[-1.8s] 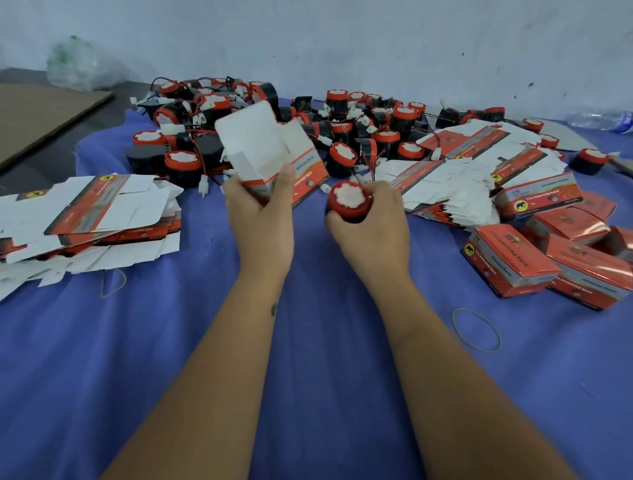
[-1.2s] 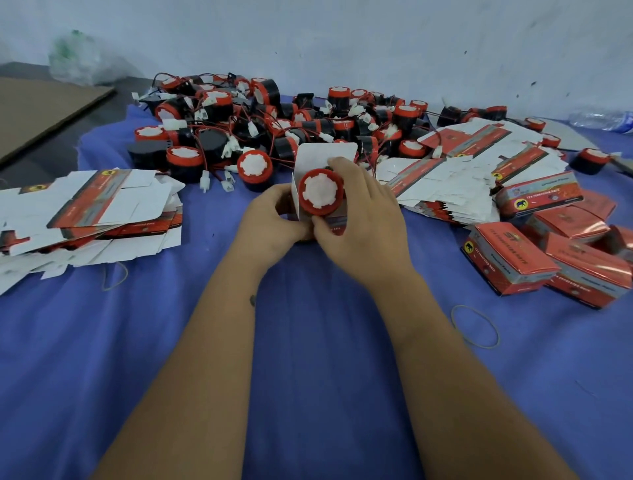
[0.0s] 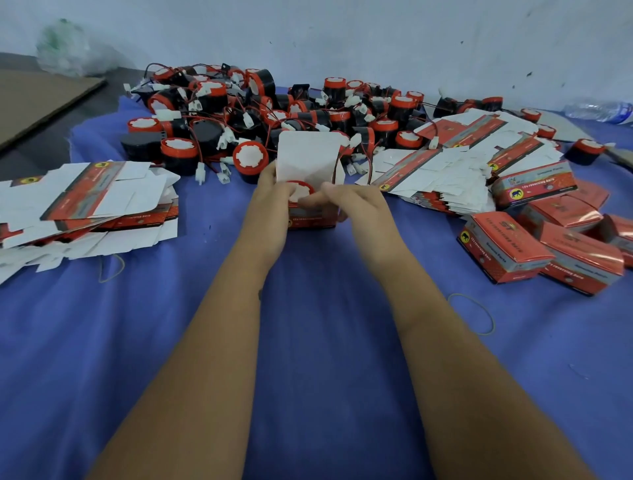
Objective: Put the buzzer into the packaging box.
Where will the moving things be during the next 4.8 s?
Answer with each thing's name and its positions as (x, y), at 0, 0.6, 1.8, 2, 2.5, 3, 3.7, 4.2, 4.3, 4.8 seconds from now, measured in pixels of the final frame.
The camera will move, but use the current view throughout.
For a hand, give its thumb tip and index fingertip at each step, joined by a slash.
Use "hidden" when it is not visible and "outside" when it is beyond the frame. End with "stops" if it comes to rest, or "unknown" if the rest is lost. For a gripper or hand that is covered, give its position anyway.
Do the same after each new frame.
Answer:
red and white packaging box: (311, 193) (324, 209) (317, 199) (318, 199) (316, 202) (321, 211) (326, 209) (328, 207) (328, 207) (328, 201)
red and black wired buzzer: (300, 193) (312, 208) (306, 202) (307, 202) (316, 199) hidden hidden hidden hidden hidden
left hand: (297, 185)/(299, 163) (306, 200)/(310, 176) (297, 195)/(298, 175) (299, 194)/(298, 170) (299, 190)/(306, 173) (298, 187)/(307, 177) (314, 196)/(317, 175) (319, 200)/(323, 183) (323, 209)/(326, 188) (317, 189)/(324, 193)
right hand: (324, 185)/(303, 205) (386, 159)/(377, 153) (350, 193)/(352, 198) (346, 201)/(343, 169) (327, 201)/(330, 186) (350, 200)/(334, 187) (339, 202)/(335, 185) (342, 201)/(346, 192) (344, 201)/(347, 196) (336, 208)/(349, 211)

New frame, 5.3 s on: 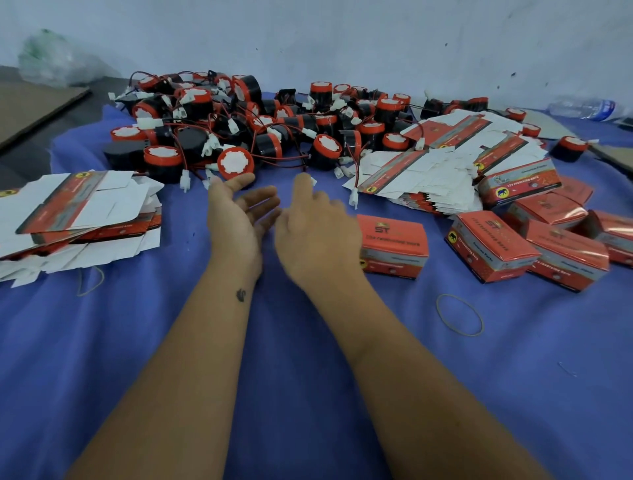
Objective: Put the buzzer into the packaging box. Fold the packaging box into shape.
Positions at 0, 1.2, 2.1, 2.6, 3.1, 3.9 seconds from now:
red and white packaging box: (391, 172) (277, 191) (322, 173) (301, 193) (310, 195) (306, 192)
left hand: (216, 178)/(254, 175) (250, 193)/(220, 164) (324, 186)/(316, 163) (295, 172)/(275, 155) (284, 168)/(300, 149) (284, 176)/(282, 148)
right hand: (289, 209)/(299, 185) (296, 231)/(296, 187) (358, 160)/(346, 150) (318, 173)/(316, 151) (323, 185)/(321, 157) (343, 158)/(316, 150)

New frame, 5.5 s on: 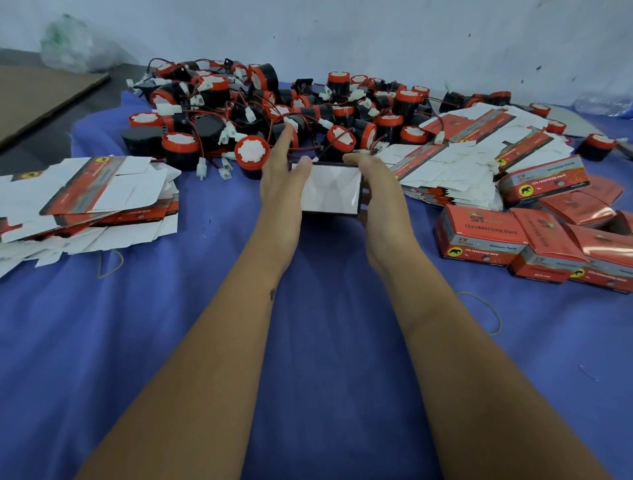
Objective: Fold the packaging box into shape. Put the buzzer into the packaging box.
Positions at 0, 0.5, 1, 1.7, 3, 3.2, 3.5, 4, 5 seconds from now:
red and white packaging box: (330, 189) (259, 171) (188, 154) (245, 149) (303, 180) (311, 189) (297, 191) (311, 196) (312, 192)
red and black wired buzzer: (252, 154) (252, 154) (244, 153) (314, 160) (289, 177) (294, 185) (287, 194) (295, 190) (295, 192)
right hand: (354, 163)/(340, 158) (316, 207)/(318, 172) (239, 188)/(247, 130) (293, 180)/(329, 145) (314, 171)/(300, 179) (366, 163)/(363, 166) (360, 175)/(346, 192) (339, 153)/(326, 143) (320, 178)/(327, 174)

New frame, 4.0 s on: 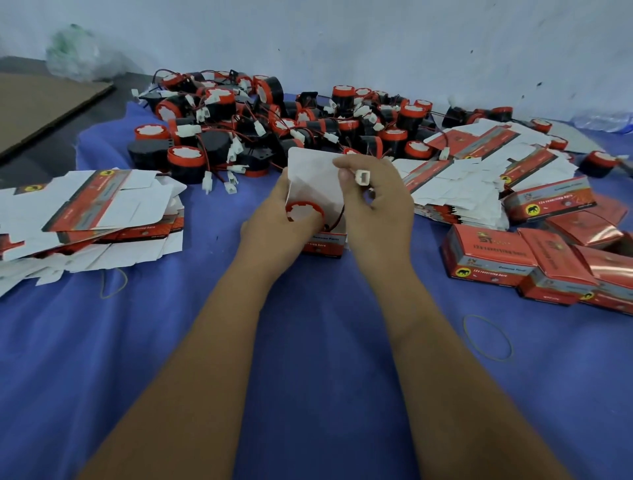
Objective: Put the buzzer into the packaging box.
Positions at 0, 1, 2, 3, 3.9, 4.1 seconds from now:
left hand: (317, 210)/(311, 169) (317, 207)/(310, 181) (304, 202)/(308, 184) (311, 216)/(318, 183) (302, 210)/(311, 197) (309, 221)/(311, 203)
right hand: (348, 173)/(336, 162) (328, 196)/(335, 192) (336, 206)/(353, 154) (321, 217)/(322, 190) (339, 208)/(339, 206) (348, 213)/(337, 210)

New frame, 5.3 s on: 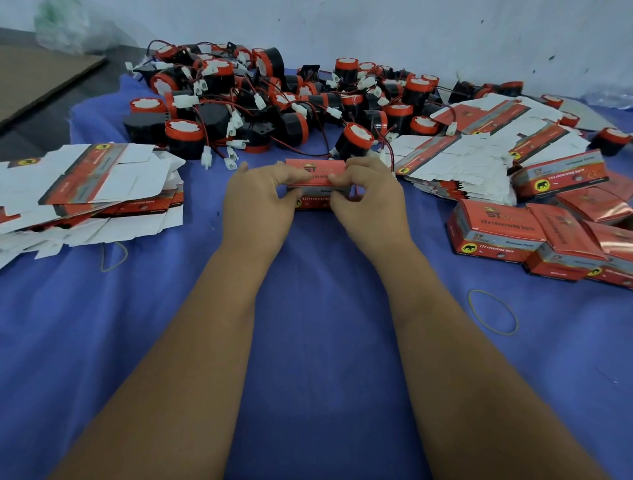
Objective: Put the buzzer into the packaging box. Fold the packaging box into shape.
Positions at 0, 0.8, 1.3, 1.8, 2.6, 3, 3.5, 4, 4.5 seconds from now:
red and white packaging box: (315, 184) (394, 169) (406, 208) (467, 262) (587, 282) stops
red and white packaging box: (423, 155) (423, 155) (423, 155) (423, 155) (434, 150) (418, 146) (314, 165) (305, 150) (365, 175)
left hand: (296, 185)/(302, 167) (269, 173)/(294, 164) (291, 183)/(317, 184) (381, 219)/(400, 195) (394, 224)/(395, 203) (315, 166)/(333, 174) (276, 168)/(265, 141) (276, 126)/(278, 92) (375, 193)/(350, 127)
right hand: (336, 191)/(330, 185) (391, 153)/(405, 144) (405, 188)/(431, 188) (449, 265)/(432, 231) (438, 195)/(437, 158) (396, 175)/(386, 176) (356, 195)/(350, 170) (330, 188)/(319, 177) (415, 163)/(400, 182)

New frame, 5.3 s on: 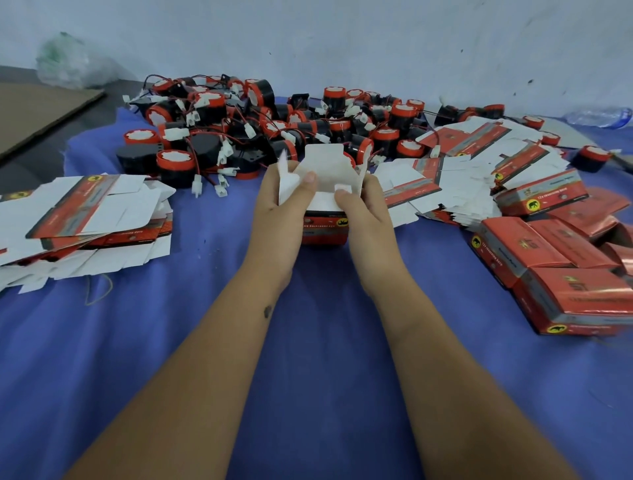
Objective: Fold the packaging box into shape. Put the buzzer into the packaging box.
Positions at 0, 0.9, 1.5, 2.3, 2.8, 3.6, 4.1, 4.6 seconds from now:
red and white packaging box: (322, 198) (322, 200) (322, 207) (342, 196) (202, 151) (224, 157) (206, 155) (292, 182)
red and black wired buzzer: (340, 162) (340, 162) (340, 162) (340, 162) (340, 162) (318, 178) (335, 161) (358, 133)
left hand: (315, 176)/(313, 163) (297, 188)/(311, 160) (308, 184)/(306, 163) (326, 187)/(326, 168) (231, 165)/(202, 168) (232, 168)/(227, 179) (228, 168)/(206, 177) (304, 206)/(271, 178)
right hand: (336, 194)/(331, 177) (332, 195)/(328, 169) (338, 192)/(330, 179) (383, 172)/(363, 173) (324, 209)/(318, 182) (290, 181)/(336, 165) (323, 156)/(343, 159) (369, 172)/(368, 103)

